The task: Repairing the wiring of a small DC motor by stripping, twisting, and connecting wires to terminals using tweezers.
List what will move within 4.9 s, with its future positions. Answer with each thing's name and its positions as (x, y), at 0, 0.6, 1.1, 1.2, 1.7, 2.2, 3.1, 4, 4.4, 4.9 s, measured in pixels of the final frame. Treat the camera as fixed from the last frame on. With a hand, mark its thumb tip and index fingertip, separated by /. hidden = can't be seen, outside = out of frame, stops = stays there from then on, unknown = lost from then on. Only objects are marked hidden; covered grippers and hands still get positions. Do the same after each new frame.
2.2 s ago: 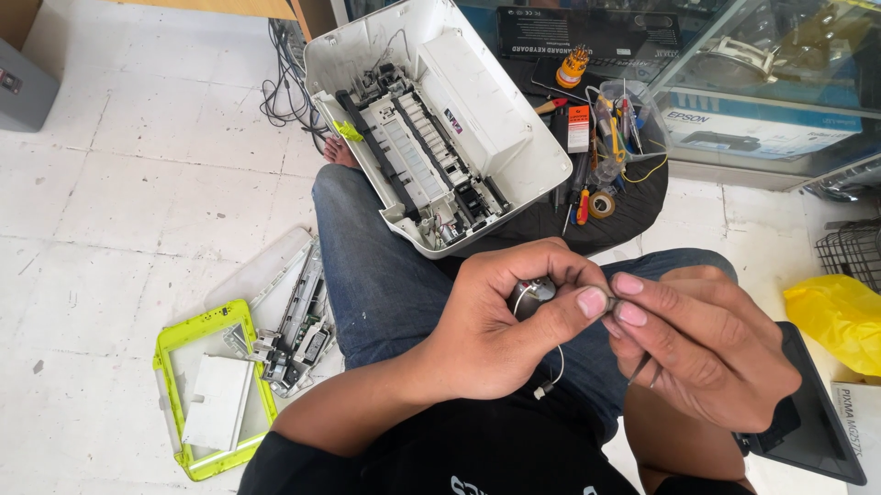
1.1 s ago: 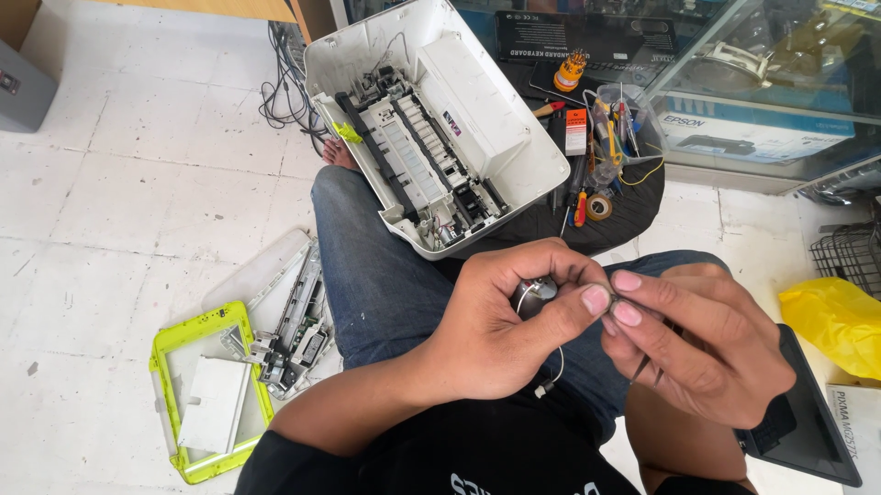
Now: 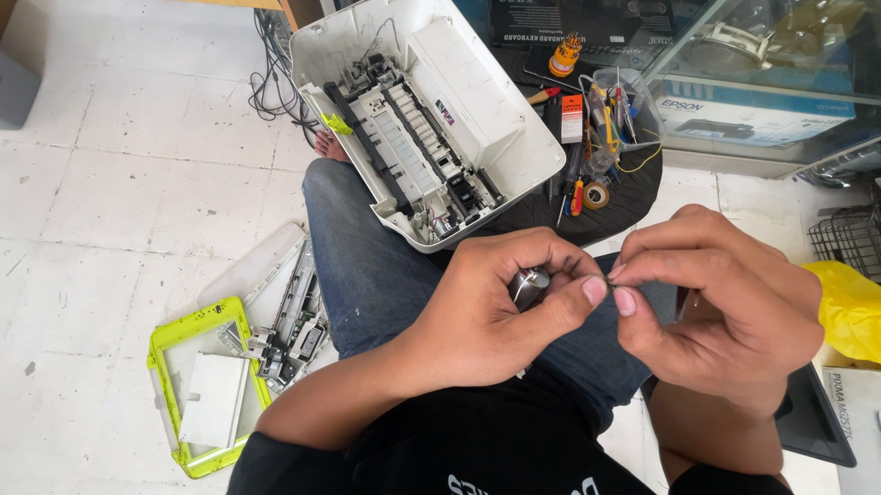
small silver DC motor with white lead: (529, 286) (525, 266) (523, 248) (511, 225) (478, 278) (481, 144) (501, 76) hidden hidden hidden
thin black wire: (610, 282) (619, 273) (607, 274) (602, 263) (560, 275) (574, 156) (548, 97) (535, 90) (534, 87) (535, 82)
left hand: (603, 285)/(597, 291) (610, 279)/(590, 259) (594, 287)/(566, 246) (561, 262)/(539, 222) (481, 293)/(498, 254) (494, 148)/(488, 121) (485, 85)/(494, 63) (533, 77)/(534, 65) (532, 77)/(535, 63) (530, 85)/(517, 57)
right hand: (611, 278)/(626, 269) (625, 266)/(635, 268) (629, 270)/(621, 266) (632, 251)/(622, 249) (572, 268)/(569, 265) (580, 156)/(581, 156) (555, 93)/(555, 94) (540, 104)/(543, 104) (537, 91)/(539, 95) (533, 84)/(545, 82)

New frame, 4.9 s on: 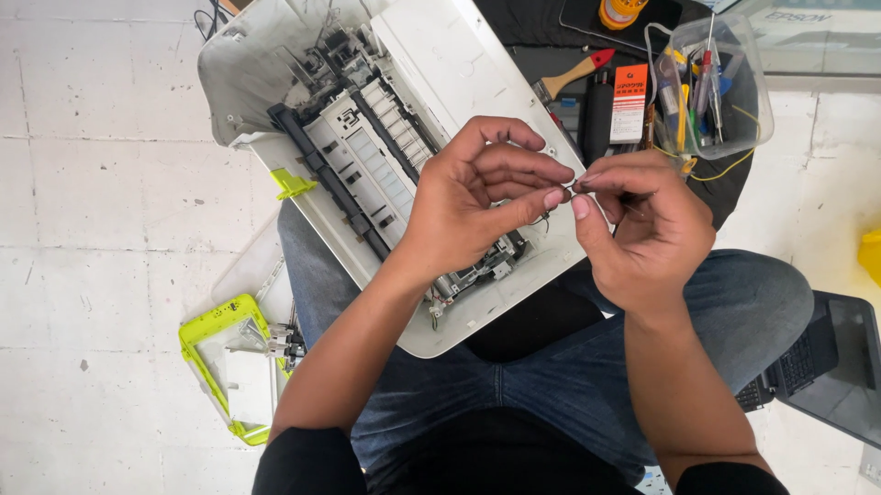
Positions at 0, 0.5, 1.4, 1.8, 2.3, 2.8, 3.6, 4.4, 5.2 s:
thin black wire: (571, 190) (574, 207) (576, 218) (565, 222) (586, 226) (586, 232) (607, 241) (598, 236) (599, 226)
left hand: (562, 202)/(542, 146) (555, 212)/(521, 183) (560, 229)/(529, 187) (564, 231)/(527, 187) (586, 236)/(523, 202) (581, 248)/(542, 207) (601, 249)/(541, 229) (596, 254)/(537, 213) (588, 235)/(523, 209)
right hand: (568, 188)/(589, 181) (574, 204)/(594, 197) (576, 207)/(594, 211) (562, 205)/(579, 212) (580, 219)/(604, 222) (574, 225)/(600, 229) (598, 225)/(621, 243) (589, 231)/(615, 239) (589, 228)/(614, 224)

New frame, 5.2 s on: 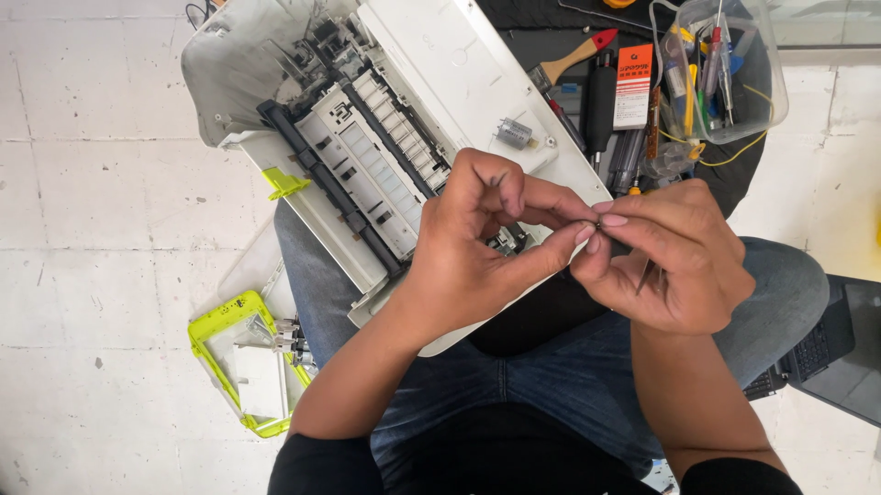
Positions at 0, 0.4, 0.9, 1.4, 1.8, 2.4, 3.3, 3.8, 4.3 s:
thin black wire: (597, 226) (597, 223) (609, 235) (569, 220) (593, 238) (604, 242) (602, 238) (607, 243) (638, 254)
left hand: (584, 237)/(514, 211) (596, 236)/(523, 220) (600, 247)/(535, 233) (563, 225)/(497, 219) (588, 241)/(518, 241) (598, 245)/(552, 257) (596, 247)/(561, 217) (599, 248)/(581, 215) (629, 264)/(606, 234)
right hand: (587, 226)/(614, 222) (590, 214)/(617, 218) (588, 231)/(630, 229) (619, 231)/(640, 233) (604, 231)/(661, 216) (589, 251)/(655, 257) (612, 242)/(636, 224) (619, 246)/(638, 234) (641, 243)/(651, 245)

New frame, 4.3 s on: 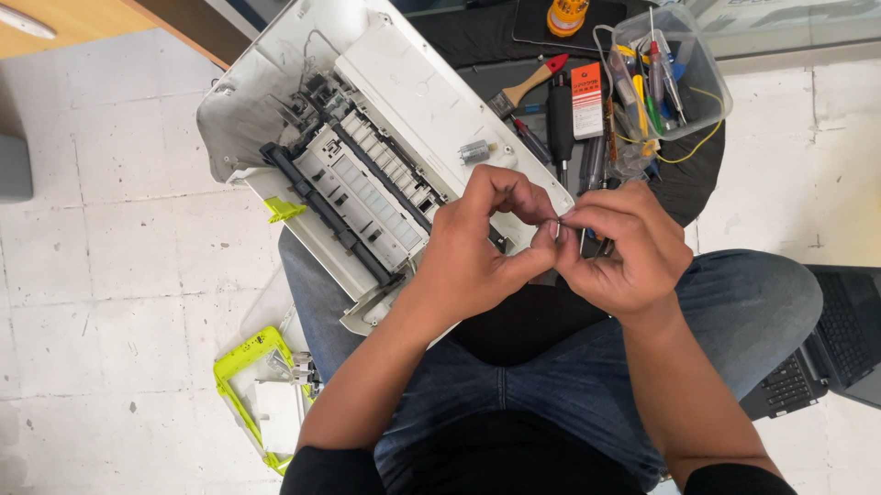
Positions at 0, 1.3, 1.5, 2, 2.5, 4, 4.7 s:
thin black wire: (559, 223) (531, 232) (521, 233) (514, 214) (568, 230) (542, 238) (538, 232)
left hand: (553, 232)/(525, 206) (526, 227)/(487, 229) (510, 222)/(473, 223) (497, 214)/(486, 175) (561, 237)/(548, 197) (536, 232)/(513, 220) (533, 238)/(497, 232)
right hand: (563, 214)/(571, 215) (526, 216)/(540, 227) (517, 216)/(526, 225) (519, 207)/(527, 206) (577, 235)/(592, 210) (547, 240)/(558, 233) (554, 223)/(550, 224)

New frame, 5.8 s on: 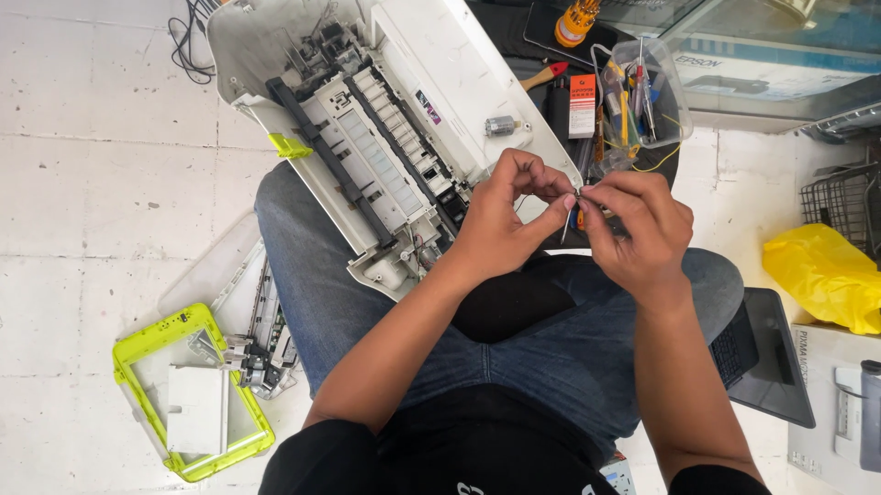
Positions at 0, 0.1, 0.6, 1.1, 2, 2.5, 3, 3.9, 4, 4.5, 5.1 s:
thin black wire: (575, 195) (578, 196) (586, 195) (578, 205) (576, 211) (577, 219) (579, 214) (591, 212) (589, 211) (590, 208) (567, 194)
left hand: (572, 199)/(543, 186) (575, 203)/(552, 180) (573, 197)/(579, 189) (570, 203)/(565, 202) (568, 201)/(551, 211) (570, 205)/(562, 208) (570, 204)/(570, 200) (580, 213)/(583, 208) (578, 210)/(581, 205) (565, 204)/(564, 168) (502, 138)/(498, 112)
right hand: (583, 188)/(586, 184) (585, 190)/(585, 189) (591, 194)/(594, 197) (589, 197)/(592, 199) (587, 209)/(587, 212) (596, 210)/(582, 225) (582, 212)/(589, 209) (605, 208)/(602, 209) (605, 208)/(602, 209) (601, 202)/(595, 204) (597, 179)/(595, 172)

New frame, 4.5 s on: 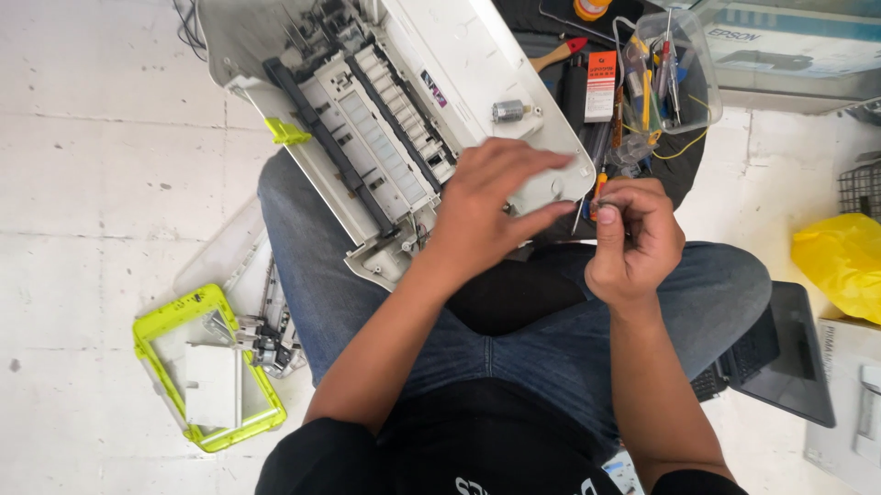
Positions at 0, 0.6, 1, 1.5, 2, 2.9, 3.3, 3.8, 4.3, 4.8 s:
small silver DC motor with white lead: (508, 111) (509, 112) (563, 151) (675, 258) (715, 315) (691, 289) (688, 291) (687, 295) (674, 308) (677, 322)
thin black wire: (600, 205) (576, 188) (604, 193) (672, 243) (699, 272) (691, 292) (694, 289) (691, 295) (685, 299) (692, 309)
left hand: (572, 202)/(571, 163) (510, 126)/(506, 97) (569, 159)/(569, 125) (675, 268)/(648, 240) (711, 316)/(699, 315) (693, 303)/(675, 285) (685, 296)/(698, 288) (683, 303)/(693, 279) (677, 301)/(682, 288) (681, 317)/(692, 303)
right hand: (611, 200)/(606, 201) (610, 172)/(608, 164) (627, 194)/(634, 171) (667, 242)/(704, 241) (700, 261)/(730, 269) (705, 290)/(709, 285) (700, 285)/(708, 284) (700, 287)/(711, 291) (695, 290)/(702, 292) (701, 301)/(722, 299)

